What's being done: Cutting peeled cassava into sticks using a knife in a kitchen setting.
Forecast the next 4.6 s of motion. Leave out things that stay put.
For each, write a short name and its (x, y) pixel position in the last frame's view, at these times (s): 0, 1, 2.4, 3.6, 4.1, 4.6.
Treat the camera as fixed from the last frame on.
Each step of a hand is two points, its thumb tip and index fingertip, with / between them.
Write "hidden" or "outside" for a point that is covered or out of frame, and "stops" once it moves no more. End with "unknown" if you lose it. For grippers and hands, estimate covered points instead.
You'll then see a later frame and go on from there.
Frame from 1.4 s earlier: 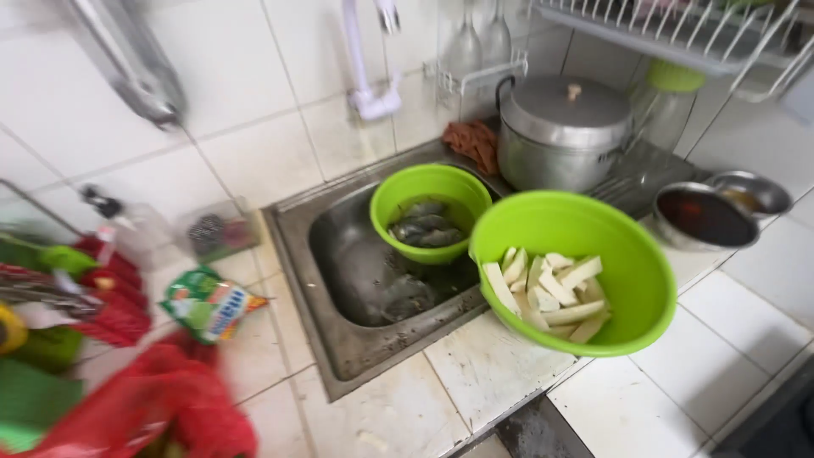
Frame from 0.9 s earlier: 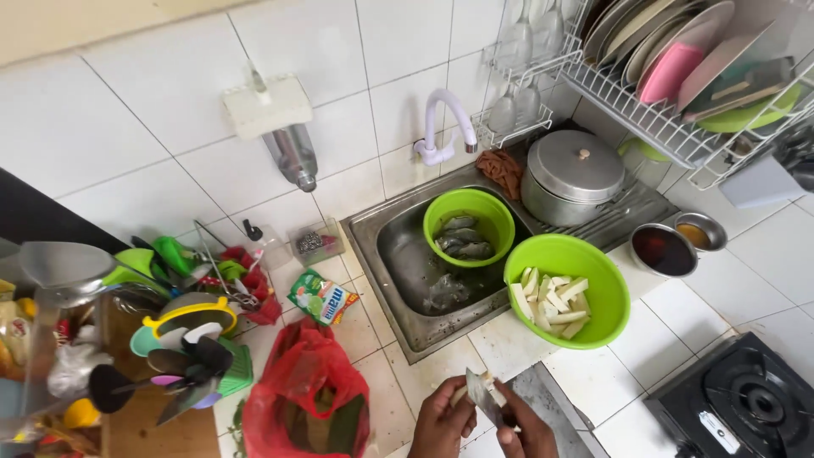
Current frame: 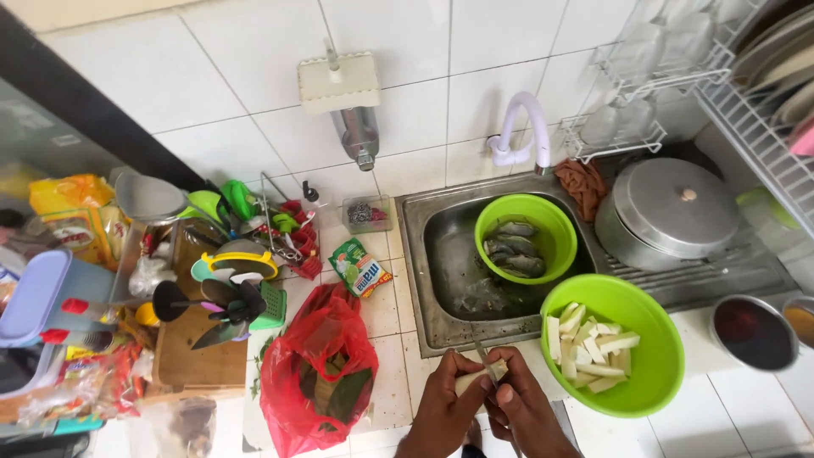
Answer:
kitchen knife: (491, 373) (602, 379) (423, 385) (450, 367) hidden hidden
left hand: (486, 377)/(479, 378) (560, 388)/(560, 365) (359, 416)/(363, 403) (367, 454)/(370, 441) outside (137, 451)/(139, 444)
right hand: (506, 382)/(485, 371) (622, 386)/(584, 392) (422, 384)/(410, 404) (448, 372)/(442, 395) unknown

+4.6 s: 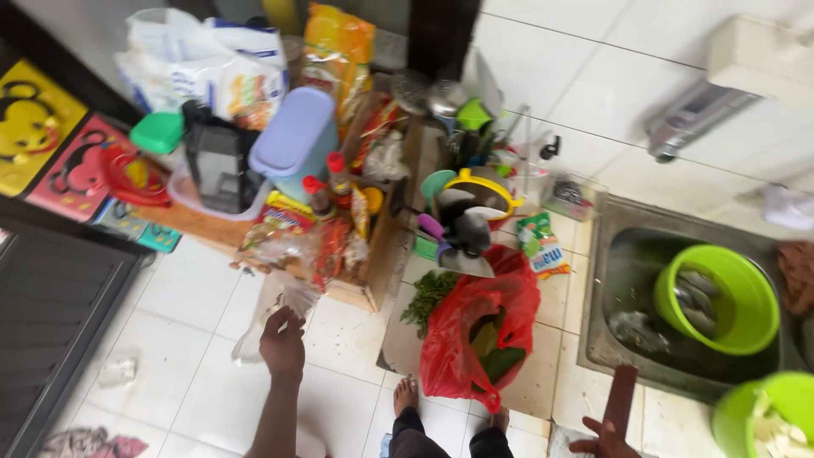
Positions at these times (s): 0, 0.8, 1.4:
left hand: (291, 317)/(289, 310) (507, 356)/(508, 345) (543, 388)/(537, 377)

